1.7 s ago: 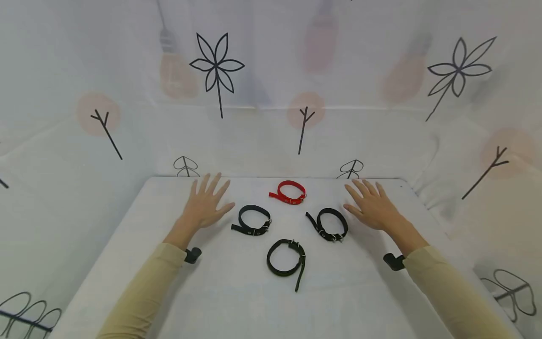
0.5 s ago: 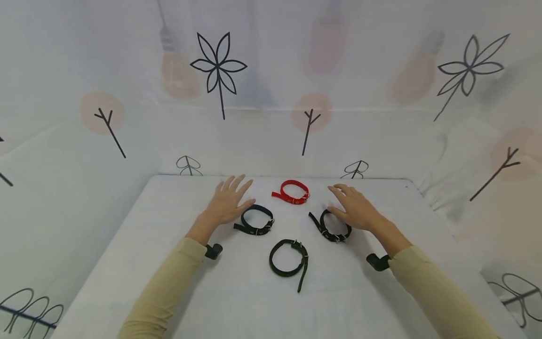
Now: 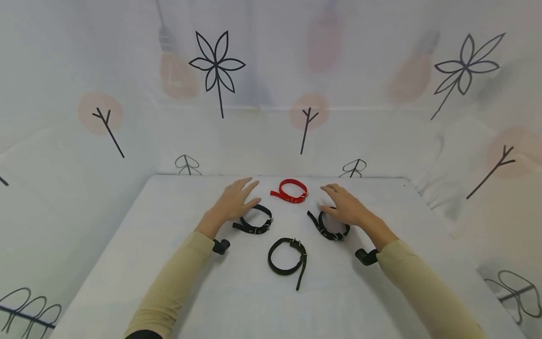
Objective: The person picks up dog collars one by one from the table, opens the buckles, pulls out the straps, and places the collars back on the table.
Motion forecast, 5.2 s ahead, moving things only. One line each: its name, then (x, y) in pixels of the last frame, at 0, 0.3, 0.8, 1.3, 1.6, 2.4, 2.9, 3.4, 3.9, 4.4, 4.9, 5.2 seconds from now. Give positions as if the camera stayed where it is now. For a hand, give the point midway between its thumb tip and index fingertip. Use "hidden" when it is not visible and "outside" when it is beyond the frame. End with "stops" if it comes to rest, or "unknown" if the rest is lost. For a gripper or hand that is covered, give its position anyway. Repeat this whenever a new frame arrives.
red dog collar: (292, 191) (292, 191) (292, 191) (293, 190) (293, 191) (292, 194) (292, 193) (288, 192) (286, 193) (281, 200) stops
left hand: (266, 191) (270, 190) (281, 189) (289, 192) (290, 194) (291, 199) (291, 194) (288, 188) (287, 186) (294, 190) stops
right hand: (329, 198) (325, 197) (314, 197) (308, 201) (307, 202) (308, 201) (309, 195) (305, 193) (303, 191) (298, 195) stops

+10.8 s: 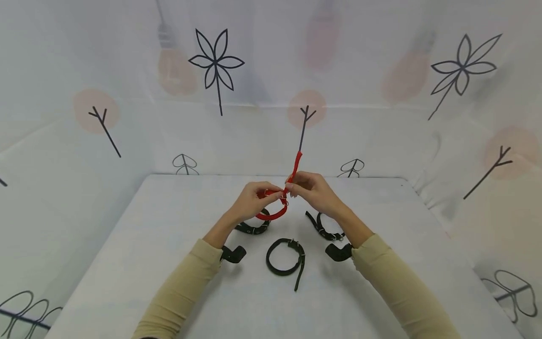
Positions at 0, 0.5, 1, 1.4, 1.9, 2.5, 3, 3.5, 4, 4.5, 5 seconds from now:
left hand: (290, 195) (289, 197) (290, 198) (289, 194) (286, 187) (297, 194) (287, 189) (283, 185) (285, 187) (278, 185) (281, 189)

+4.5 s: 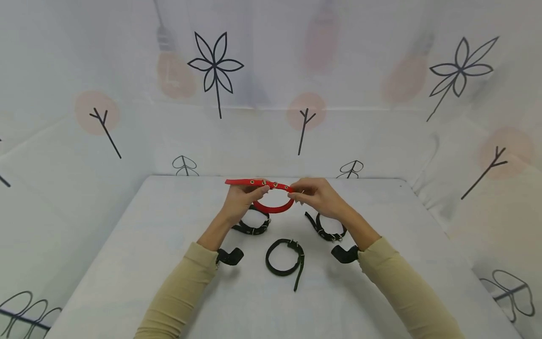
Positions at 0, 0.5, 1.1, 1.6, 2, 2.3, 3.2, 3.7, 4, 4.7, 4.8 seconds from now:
red dog collar: (273, 196) (274, 199) (275, 201) (276, 202) (278, 205) (278, 207) (280, 211) (281, 210) (279, 207) (280, 212) (281, 212)
left hand: (277, 188) (280, 191) (279, 190) (277, 190) (281, 193) (280, 193) (280, 196) (279, 196) (276, 192) (267, 187) (265, 188)
right hand: (296, 197) (290, 195) (292, 195) (293, 195) (289, 196) (290, 197) (294, 200) (294, 201) (296, 198) (307, 194) (311, 193)

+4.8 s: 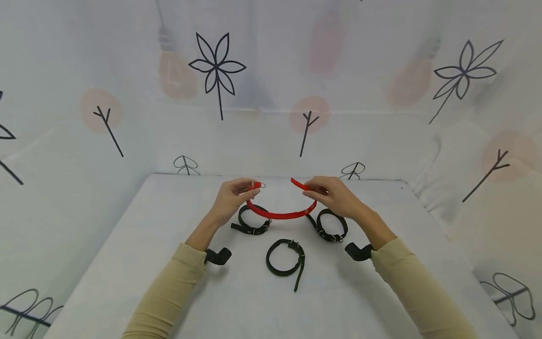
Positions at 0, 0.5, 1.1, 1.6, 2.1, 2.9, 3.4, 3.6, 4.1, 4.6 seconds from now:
red dog collar: (282, 214) (285, 213) (285, 199) (289, 189) (288, 184) (286, 185) (287, 188) stops
left hand: (266, 189) (254, 188) (237, 185) (236, 187) (235, 186) (237, 180) (239, 182) (239, 182) (234, 183) (232, 186)
right hand: (311, 195) (328, 191) (345, 186) (352, 182) (350, 179) (342, 175) (341, 177) (342, 179) (346, 182) (347, 186)

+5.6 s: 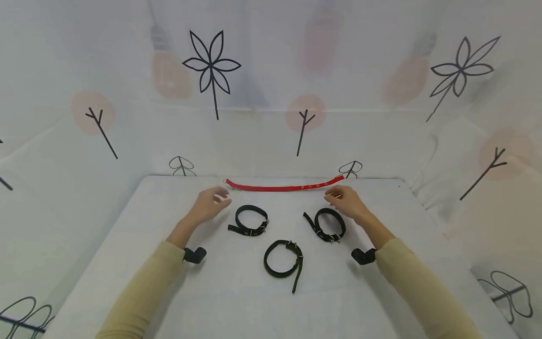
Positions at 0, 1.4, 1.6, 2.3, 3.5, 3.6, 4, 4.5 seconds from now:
black dog collar: (251, 220) (251, 223) (250, 223) (255, 217) (261, 213) stops
left hand: (236, 198) (249, 229) (249, 230) (253, 222) (268, 214) (270, 214) (269, 206) (274, 205)
right hand: (334, 196) (273, 226) (271, 228) (277, 215) (282, 210) (281, 210) (278, 208) (277, 205)

